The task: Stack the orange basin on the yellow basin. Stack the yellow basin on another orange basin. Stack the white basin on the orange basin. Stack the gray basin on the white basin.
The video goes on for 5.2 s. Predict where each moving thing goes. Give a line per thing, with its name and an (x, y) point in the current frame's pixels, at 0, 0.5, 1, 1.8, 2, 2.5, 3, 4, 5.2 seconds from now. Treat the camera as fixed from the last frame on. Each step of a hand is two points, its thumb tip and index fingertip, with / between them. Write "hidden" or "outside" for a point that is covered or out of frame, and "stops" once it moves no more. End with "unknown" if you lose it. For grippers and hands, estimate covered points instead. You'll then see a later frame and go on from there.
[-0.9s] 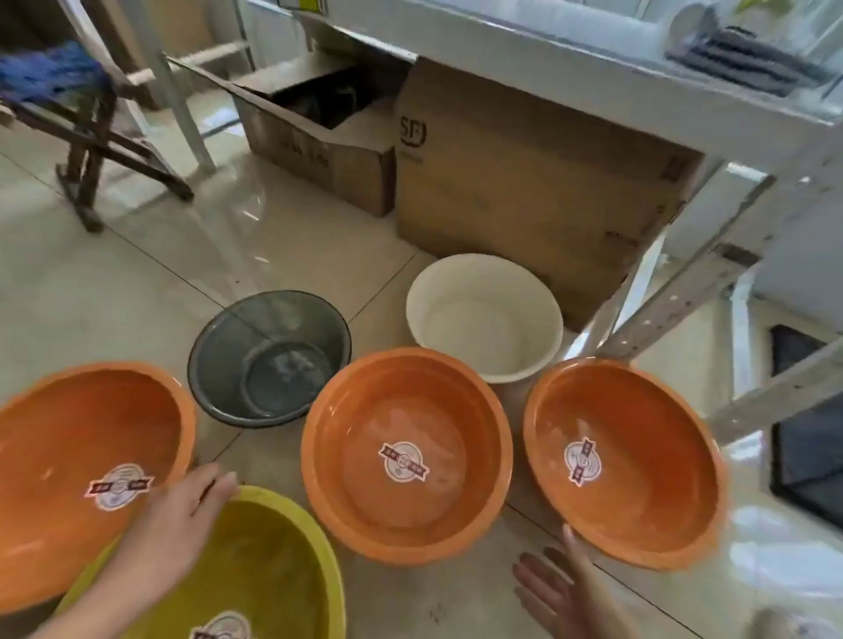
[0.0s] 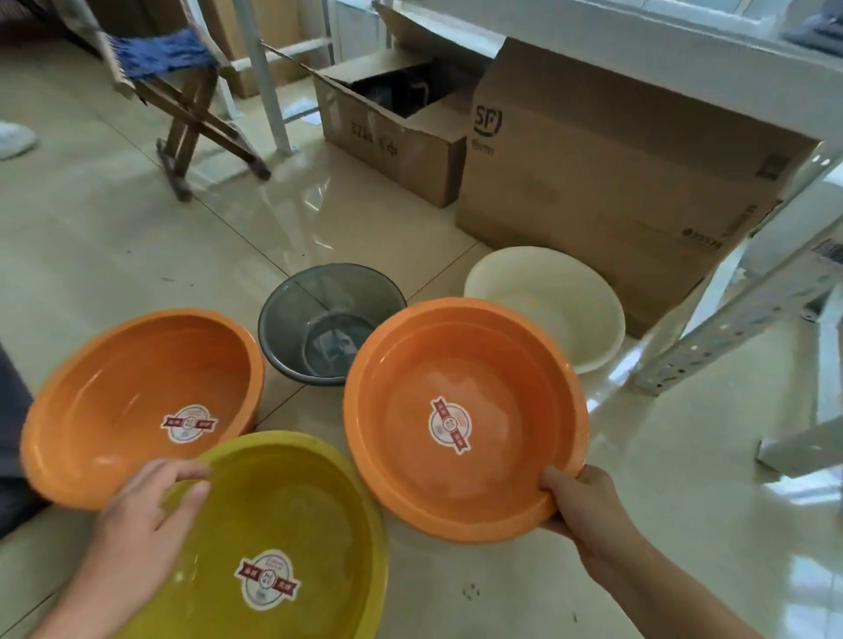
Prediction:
orange plastic basin: (465, 416) (465, 426) (521, 425) hidden hidden hidden hidden hidden hidden
yellow plastic basin: (257, 553) (258, 587) (335, 461) (471, 425) (463, 447) (414, 480) hidden hidden hidden
orange plastic basin: (142, 403) (142, 403) (142, 403) (142, 403) (142, 403) (80, 368) (408, 458) (386, 484) hidden
white plastic basin: (551, 303) (551, 303) (551, 303) (551, 303) (551, 303) (551, 303) (551, 303) (539, 292) (401, 485)
left hand: (206, 484)/(213, 483) outside/(149, 636) (194, 526)/(212, 469) (289, 442)/(285, 466) (152, 474)/(174, 508) (35, 478)/(31, 456) (292, 484)/(308, 459) (302, 497)/(295, 462) (293, 358)/(300, 375)
right hand: (541, 486)/(530, 487) (527, 470)/(527, 489) (546, 454)/(522, 470) (520, 496)/(522, 501) (512, 523)/(520, 526) (474, 535)/(479, 538) (516, 477)/(483, 492) (549, 365)/(546, 354) (488, 475)/(498, 449)

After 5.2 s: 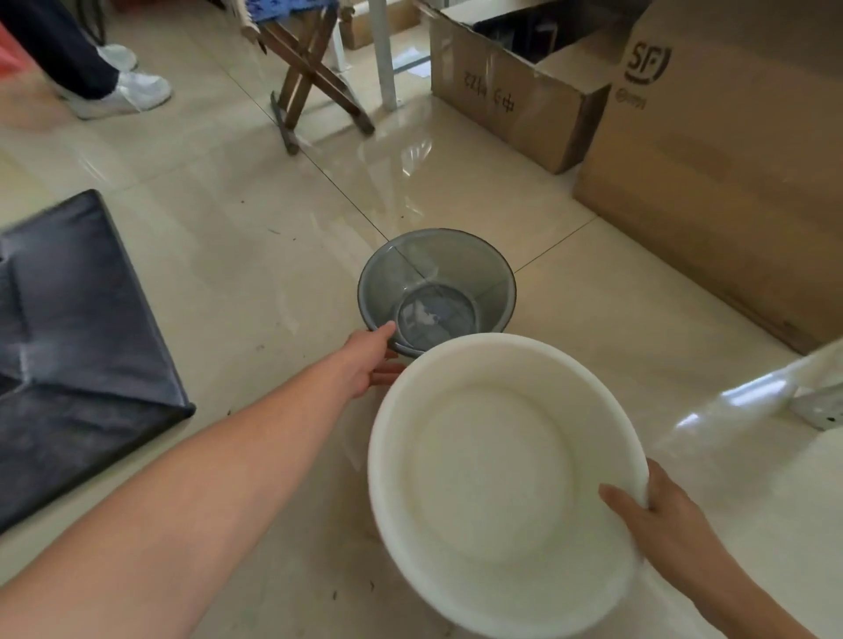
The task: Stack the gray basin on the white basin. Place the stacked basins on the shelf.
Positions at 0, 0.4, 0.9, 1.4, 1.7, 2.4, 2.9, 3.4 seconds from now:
orange plastic basin: hidden hidden hidden hidden hidden (693, 348) outside outside
white plastic basin: (507, 484) (508, 480) (396, 557) (396, 557) (508, 487) outside hidden hidden
gray translucent basin: (436, 290) (419, 193) (520, 487) (521, 488) (516, 484) (811, 89) hidden hidden
left hand: (393, 325)/(396, 343) (352, 253)/(360, 250) (406, 445)/(415, 443) (408, 431)/(379, 393) (406, 479)/(403, 475) (559, 81)/(550, 106) outside outside
right hand: (606, 491)/(616, 461) (617, 476)/(604, 471) (677, 435)/(614, 443) (601, 513)/(603, 490) (610, 546)/(597, 539) outside unknown

